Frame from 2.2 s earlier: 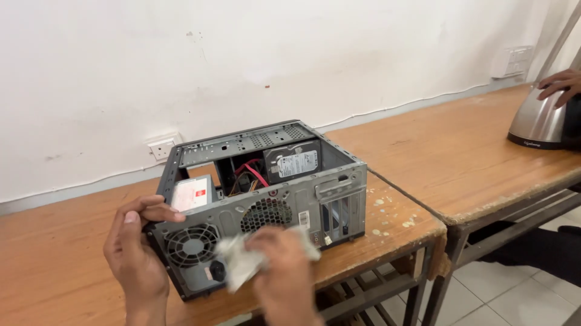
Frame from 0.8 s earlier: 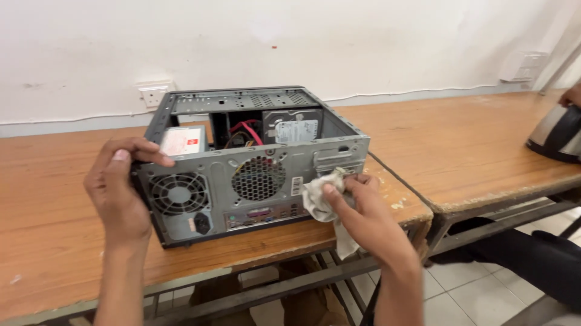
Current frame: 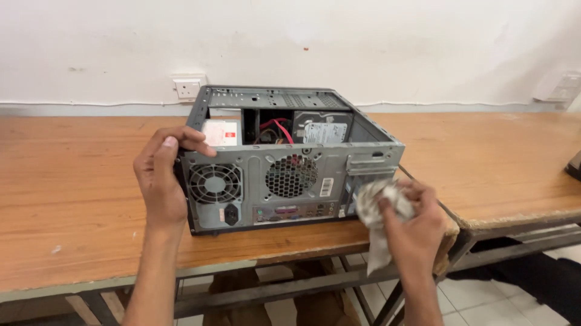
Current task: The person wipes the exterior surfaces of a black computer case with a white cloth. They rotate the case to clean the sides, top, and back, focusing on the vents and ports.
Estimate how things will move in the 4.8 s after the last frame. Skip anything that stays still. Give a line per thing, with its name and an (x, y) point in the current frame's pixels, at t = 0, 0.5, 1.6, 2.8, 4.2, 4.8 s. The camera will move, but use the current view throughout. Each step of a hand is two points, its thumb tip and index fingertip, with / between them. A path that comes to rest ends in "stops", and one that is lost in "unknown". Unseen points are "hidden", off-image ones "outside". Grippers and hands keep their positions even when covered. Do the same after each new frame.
white cloth: (379, 213) (362, 222) (380, 220) (333, 226) (372, 220) (318, 230)
right hand: (378, 200)/(397, 187) (367, 218)/(373, 200) (378, 224)/(380, 212) (330, 233)/(330, 214) (364, 229)/(370, 215) (296, 238)/(296, 221)

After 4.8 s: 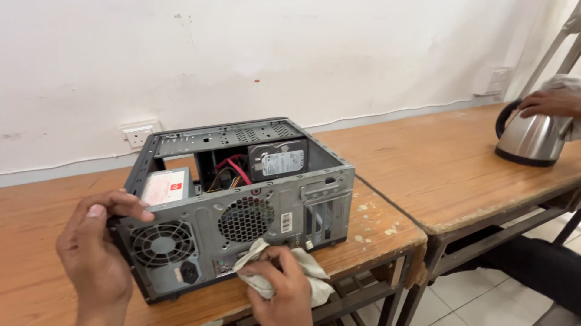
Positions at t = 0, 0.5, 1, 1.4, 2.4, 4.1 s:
open black computer case: (236, 206) (236, 199) (233, 207) (233, 204) (233, 203) (244, 186)
white cloth: (277, 270) (197, 299) (285, 270) (276, 265) (201, 249) (363, 235)
left hand: (94, 208)/(129, 200) (94, 214)/(127, 205) (92, 213)/(128, 204) (95, 212)/(127, 205) (88, 216)/(126, 207) (208, 233)/(195, 195)
right hand: (256, 283)/(252, 266) (184, 325)/(185, 315) (299, 287)/(283, 263) (305, 274)/(291, 250) (233, 268)/(210, 246) (389, 215)/(369, 205)

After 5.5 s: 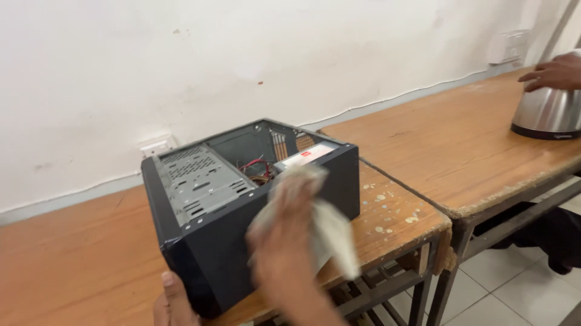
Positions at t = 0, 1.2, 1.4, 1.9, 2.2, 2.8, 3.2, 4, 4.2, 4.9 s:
open black computer case: (247, 208) (247, 194) (253, 207) (248, 208) (243, 212) (246, 211) (243, 209) (248, 213) (239, 218) (252, 209)
white cloth: (313, 217) (206, 256) (310, 223) (219, 305) (272, 232) (313, 227) (243, 263) (265, 271) (316, 239) (288, 246)
left hand: (178, 270)/(205, 278) (174, 269)/(205, 271) (171, 275)/(199, 275) (161, 285)/(197, 303) (165, 284)/(183, 321) (169, 285)/(189, 316) (165, 285)/(189, 282) (123, 277)/(152, 293) (115, 281)/(149, 318) (151, 275)/(180, 312)
right hand: (533, 94)/(510, 95) (345, 196)/(347, 173) (334, 209)/(341, 186) (221, 315)/(192, 305) (253, 259)/(247, 223) (298, 218)/(310, 205) (223, 270)/(245, 237) (260, 265)/(259, 242) (299, 228)/(313, 212) (280, 228)/(300, 214)

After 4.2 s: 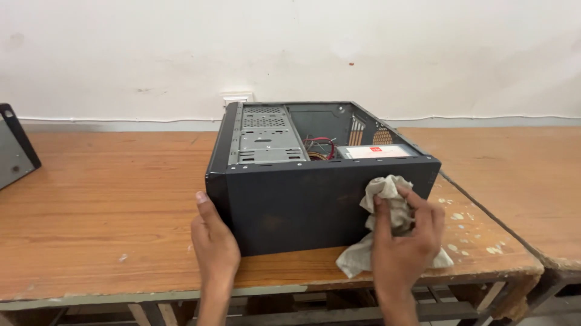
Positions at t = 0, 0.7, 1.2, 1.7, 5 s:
open black computer case: (313, 177) (329, 172) (327, 172) (324, 173) (376, 124)
white cloth: (386, 217) (358, 215) (385, 208) (377, 211) (321, 144)
left hand: (203, 196)/(219, 236) (231, 200)/(244, 241) (223, 200)/(243, 242) (227, 202)/(244, 244) (240, 211)/(269, 209)
right hand: (371, 202)/(390, 191) (354, 196)/(378, 188) (381, 198)/(399, 187) (376, 196)/(391, 183) (306, 156)/(309, 122)

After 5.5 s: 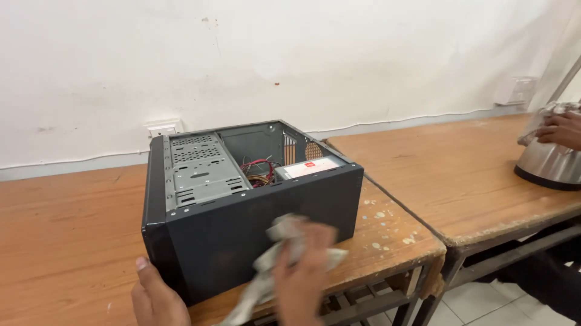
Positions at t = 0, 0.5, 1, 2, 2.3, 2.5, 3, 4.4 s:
open black computer case: (250, 204) (228, 212) (225, 214) (242, 206) (239, 206) (241, 203) (243, 207) (239, 207)
white cloth: (281, 255) (297, 224) (341, 199) (316, 225) (206, 278) (236, 226) (136, 272) (277, 256)
left hand: (145, 264)/(176, 281) (113, 276)/(126, 273) (105, 256)/(133, 249) (126, 264)/(136, 258) (116, 268)/(144, 257) (115, 268)/(134, 255) (94, 286)/(154, 266) (113, 271)/(130, 266)
right hand: (291, 241)/(298, 226) (305, 221)/(336, 188) (345, 194)/(368, 180) (313, 232)/(335, 205) (237, 288)/(215, 253) (241, 257)/(237, 211) (144, 295)/(103, 277) (289, 270)/(285, 251)

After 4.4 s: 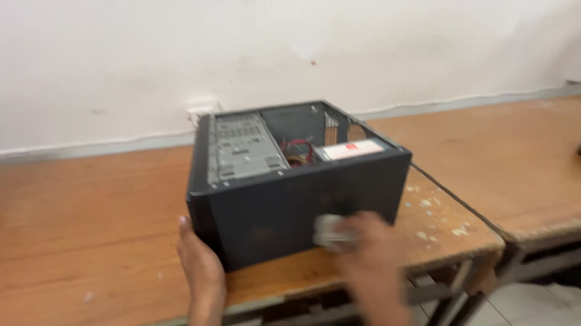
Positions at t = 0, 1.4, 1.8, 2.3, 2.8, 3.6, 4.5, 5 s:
white cloth: (332, 233) (392, 169) (386, 194) (268, 229) (275, 230) (290, 224) (383, 202) (270, 232)
left hand: (183, 222)/(194, 221) (190, 226)/(218, 230) (188, 218)/(200, 213) (187, 222)/(210, 217) (190, 228)/(215, 229) (190, 221)/(211, 241) (190, 220)/(221, 230) (194, 224)/(220, 226)
right hand: (344, 249)/(341, 229) (393, 163)/(404, 146) (387, 182)/(399, 169) (272, 234)/(271, 208) (279, 234)/(283, 212) (299, 227)/(296, 203) (376, 210)/(398, 177) (283, 245)/(272, 211)

